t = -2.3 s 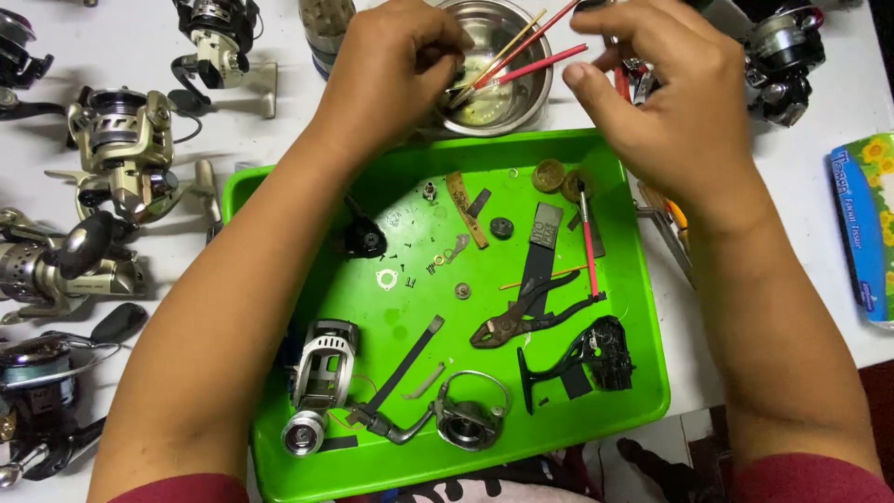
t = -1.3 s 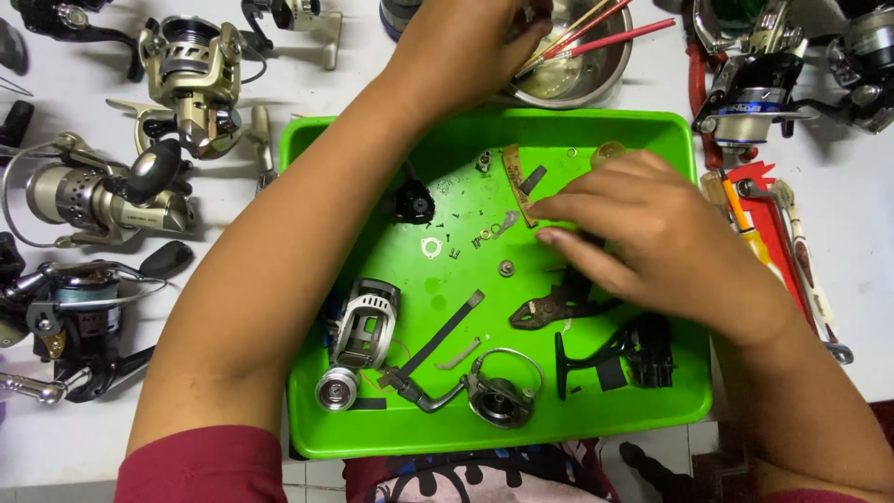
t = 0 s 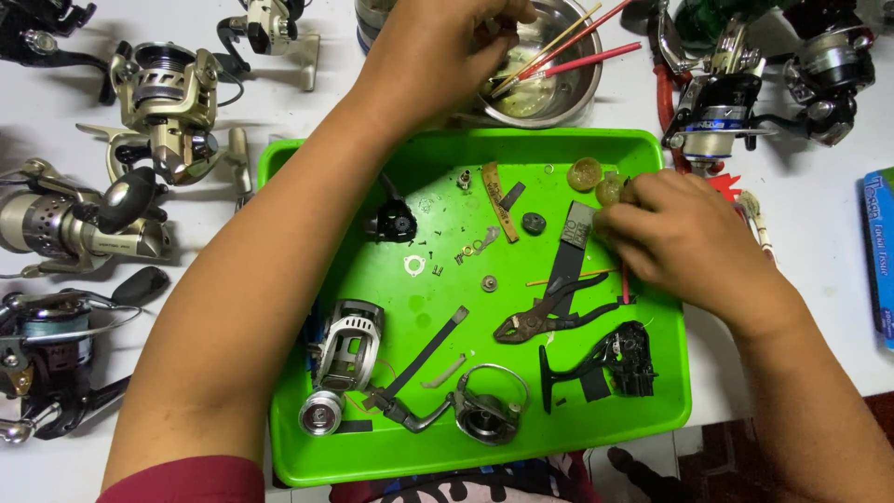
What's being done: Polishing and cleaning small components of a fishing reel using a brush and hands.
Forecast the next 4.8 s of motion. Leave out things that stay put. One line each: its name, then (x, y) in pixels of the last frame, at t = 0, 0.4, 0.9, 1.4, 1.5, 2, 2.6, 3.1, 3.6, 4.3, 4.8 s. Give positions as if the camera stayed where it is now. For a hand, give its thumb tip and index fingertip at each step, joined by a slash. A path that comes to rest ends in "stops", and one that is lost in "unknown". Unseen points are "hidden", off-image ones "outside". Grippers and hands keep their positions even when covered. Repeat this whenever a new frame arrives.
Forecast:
dark rectangular sandpaper piece: (594, 384) (594, 384) (594, 384) (594, 384) (594, 384) (594, 384) (594, 384) (595, 387) (575, 271) (537, 66) (530, 74)
narrow dark sandpaper strip: hidden (705, 199) hidden hidden hidden hidden (626, 233) (626, 233) (626, 233) hidden hidden
left hand: (501, 39)/(526, 15) (492, 33)/(519, 16) (498, 27)/(522, 11) (498, 10)/outside outside (492, 22)/(465, 35) (459, 108)/(439, 117) (510, 62)/(475, 79) (494, 22)/(455, 43) (522, 49)/(517, 60) (524, 63)/(516, 71)
right hand: (607, 236)/(605, 221) (713, 202)/(706, 200) (632, 189)/(622, 173) (606, 236)/(615, 228) (610, 247)/(624, 243) (596, 281)/(599, 270) (656, 285)/(638, 243) (628, 392)/(612, 384) (607, 390)/(626, 397) (530, 73)/(544, 24) (532, 78)/(540, 32)

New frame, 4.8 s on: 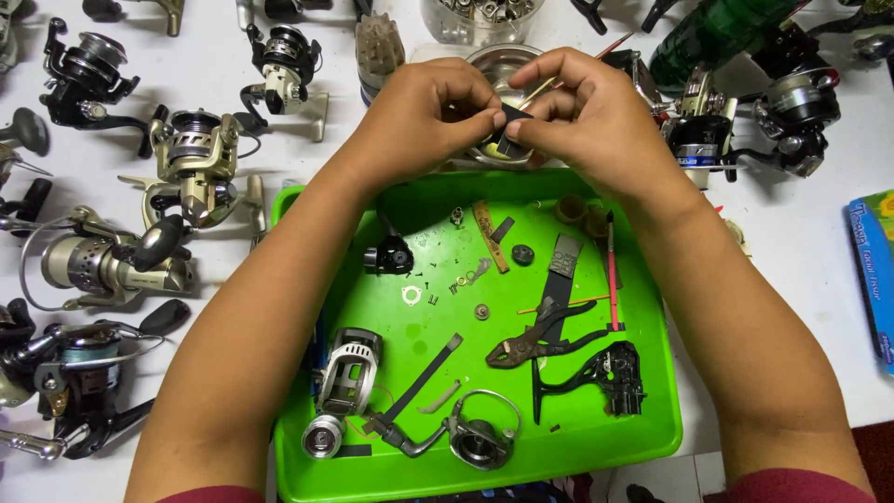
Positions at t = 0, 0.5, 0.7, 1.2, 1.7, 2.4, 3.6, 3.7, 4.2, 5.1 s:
dark rectangular sandpaper piece: (511, 123) (529, 179) (544, 291) (551, 421) stops
tiny dark sandpaper scrap: hidden (500, 115) (495, 101) (499, 83) (513, 65) (496, 82) hidden hidden hidden hidden
left hand: (502, 116)/(496, 123) (503, 115)/(506, 116) (495, 95)/(488, 100) (503, 76)/(503, 85) (498, 87)/(512, 71) (495, 93)/(495, 52) (496, 77)/(486, 25) (497, 78)/(486, 21) (504, 81)/(495, 18) (493, 81)/(485, 15)
right hand: (510, 128)/(515, 90) (529, 176)/(519, 114) (544, 290)/(529, 267) (545, 164)/(544, 120) (517, 78)/(514, 48) (523, 95)/(519, 79) (513, 82)/(511, 64) (513, 85)/(511, 65) (514, 84)/(512, 76) (516, 85)/(511, 79)

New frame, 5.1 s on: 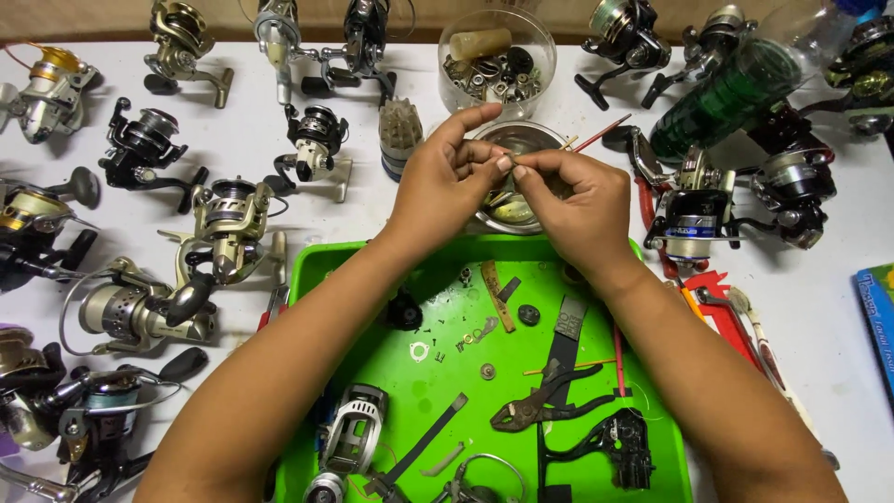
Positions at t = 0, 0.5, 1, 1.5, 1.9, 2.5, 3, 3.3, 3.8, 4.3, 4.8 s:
tiny dark sandpaper scrap: hidden hidden hidden hidden hidden hidden hidden hidden (490, 137) (507, 148) hidden
left hand: (500, 161)/(494, 105) (501, 162)/(491, 105) (503, 162)/(495, 109) (503, 162)/(496, 110) (504, 162)/(497, 112) (502, 163)/(499, 111) (504, 166)/(501, 117) (502, 162)/(500, 115) (492, 144)/(468, 79) (506, 160)/(489, 97) (510, 164)/(502, 110)

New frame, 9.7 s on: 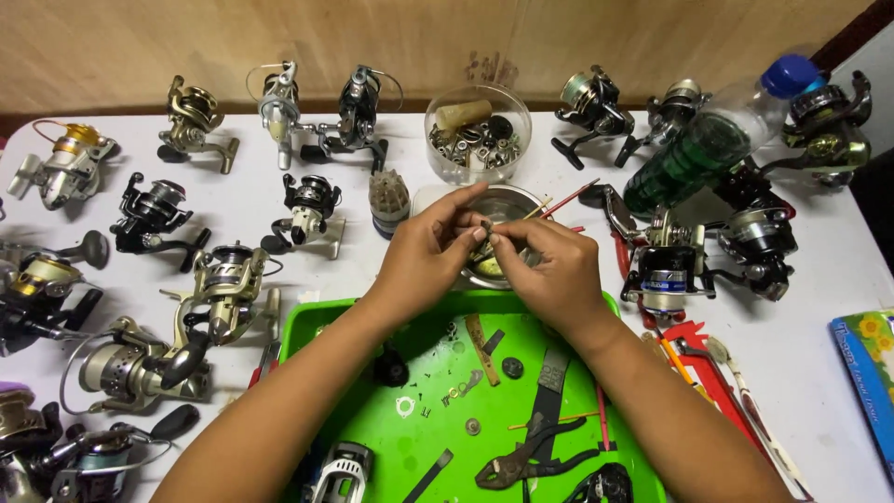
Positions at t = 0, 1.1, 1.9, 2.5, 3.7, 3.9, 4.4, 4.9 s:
left hand: (479, 231)/(483, 186) (477, 229)/(475, 183) (470, 220)/(454, 161) (479, 227)/(463, 173) (473, 229)/(459, 169) (476, 235)/(464, 174) (479, 234)/(472, 184) (478, 231)/(477, 189)
right hand: (496, 236)/(490, 233) (492, 236)/(487, 234) (505, 227)/(504, 224) (495, 233)/(495, 226) (499, 234)/(515, 212) (498, 239)/(514, 208) (495, 243)/(511, 203) (486, 240)/(474, 250)

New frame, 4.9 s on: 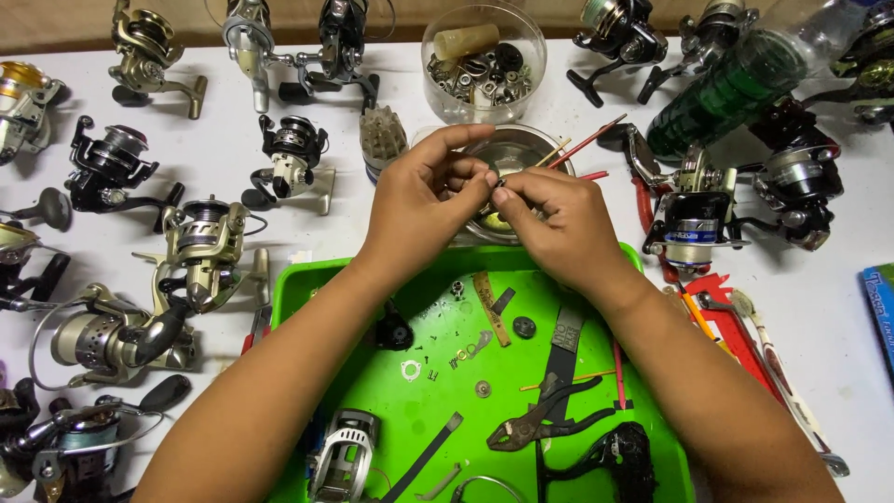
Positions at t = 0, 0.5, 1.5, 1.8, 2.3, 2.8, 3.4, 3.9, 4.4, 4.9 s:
left hand: (489, 177)/(487, 127) (486, 178)/(479, 113) (489, 176)/(488, 119) (487, 176)/(480, 109) (488, 178)/(486, 118) (485, 173)/(482, 121) (489, 177)/(477, 118) (490, 181)/(488, 127) stops
right hand: (498, 188)/(484, 200) (498, 184)/(490, 205) (511, 177)/(501, 201) (514, 175)/(499, 202) (520, 169)/(504, 196) (517, 175)/(502, 189) (503, 179)/(503, 171) (506, 180)/(503, 176) stops

